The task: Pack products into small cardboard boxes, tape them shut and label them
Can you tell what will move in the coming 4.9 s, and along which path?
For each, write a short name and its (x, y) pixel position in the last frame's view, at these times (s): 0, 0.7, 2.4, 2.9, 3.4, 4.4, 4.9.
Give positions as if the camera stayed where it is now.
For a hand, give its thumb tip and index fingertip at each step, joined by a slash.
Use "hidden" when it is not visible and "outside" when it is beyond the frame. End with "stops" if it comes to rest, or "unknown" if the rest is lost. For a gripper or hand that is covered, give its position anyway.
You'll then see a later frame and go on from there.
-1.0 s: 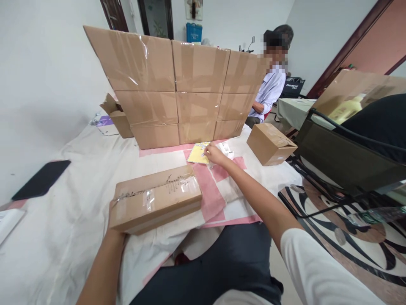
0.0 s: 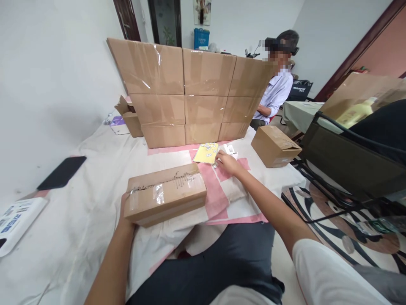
long taped cardboard box: (166, 194) (166, 194) (165, 197) (243, 192) (293, 168) (266, 139) (268, 138)
right hand: (218, 161)/(215, 163) (212, 154)/(213, 157) (201, 219)/(203, 179) (264, 216)/(279, 189) (292, 199)/(331, 197) (260, 152)/(286, 150) (261, 147)/(286, 144)

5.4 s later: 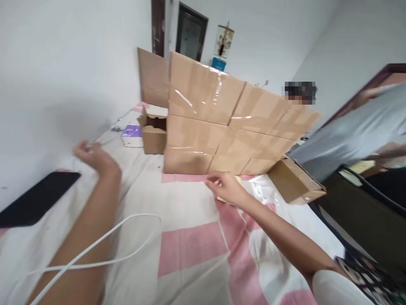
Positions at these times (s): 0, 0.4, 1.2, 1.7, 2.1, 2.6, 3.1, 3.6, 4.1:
small cardboard box with torn flaps: (154, 133) (154, 133) (144, 117) (99, 108) (227, 242) (240, 281) (228, 268) (229, 268) (232, 266)
purple tissue pack: (133, 136) (133, 136) hidden hidden hidden (237, 252) (230, 250) stops
left hand: (99, 146)/(88, 140) (128, 142)/(115, 137) unknown
right hand: (207, 183)/(206, 184) (140, 140)/(151, 126) (135, 136)/(140, 137) (160, 172)/(164, 167) (268, 249)/(268, 253) (273, 274)/(276, 274) (264, 265)/(264, 263) (264, 264)/(264, 263) (265, 265)/(268, 265)

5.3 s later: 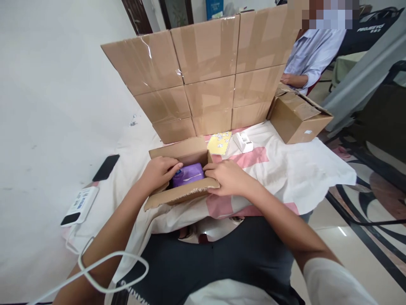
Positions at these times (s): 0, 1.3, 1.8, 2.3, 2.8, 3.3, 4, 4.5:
small cardboard box with torn flaps: (182, 175) (192, 172) stops
left hand: (181, 164)/(177, 172) (191, 180)/(187, 164) (193, 182)/(190, 164) (193, 181)/(190, 164) (193, 181)/(188, 164) (192, 182)/(188, 165) stops
right hand: (208, 187)/(211, 181) (220, 154)/(221, 142) (249, 137)/(248, 142) (245, 139)/(248, 143) (246, 141)/(249, 143) (248, 143)/(251, 146) (251, 145)/(253, 149) (250, 144)/(254, 149)

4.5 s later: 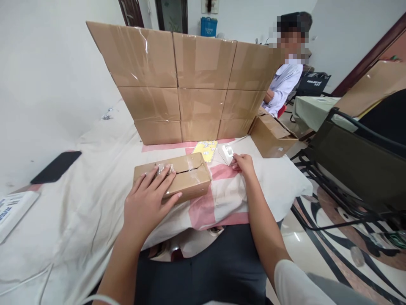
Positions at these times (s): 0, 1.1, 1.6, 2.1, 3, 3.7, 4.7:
strip of clear tape: hidden hidden (232, 165) (223, 153) (175, 180) (175, 183) (149, 176)
right hand: (234, 155)/(237, 159) (234, 159)/(241, 160) (235, 163)/(240, 163) (226, 154)/(234, 165) (183, 191)/(186, 200) (180, 183)/(188, 188) (182, 177)/(178, 166)

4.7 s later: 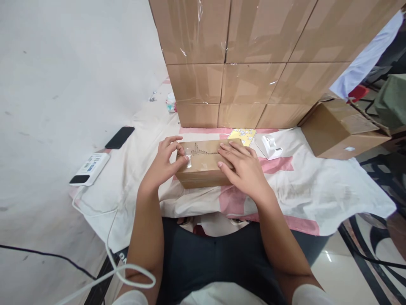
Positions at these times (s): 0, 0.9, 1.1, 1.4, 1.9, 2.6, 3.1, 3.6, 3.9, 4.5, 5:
small cardboard box with torn flaps: (208, 162) (203, 163) (203, 163) (202, 163) (200, 162) (196, 167) (194, 167) (194, 163) (192, 169) stops
strip of clear tape: (188, 156) (192, 154) (192, 154) (192, 154) (183, 152) (175, 162) (172, 162) (173, 160) (171, 166) stops
left hand: (187, 157)/(182, 157) (191, 154)/(191, 142) (190, 152)/(190, 142) (190, 151)/(190, 141) (179, 151)/(179, 140) (175, 146)/(180, 138) (172, 149)/(178, 143) (171, 147)/(180, 142) (167, 153)/(175, 145) (167, 155)/(175, 147) (169, 151)/(177, 144)
right hand: (220, 162)/(216, 151) (220, 162)/(216, 153) (220, 163)/(216, 154) (219, 163)/(215, 155) (264, 145)/(259, 147) (247, 133)/(240, 130) (245, 136)/(241, 134) (243, 137)/(240, 133) (243, 136)/(241, 130) (243, 132)/(241, 135) (240, 136)/(238, 135)

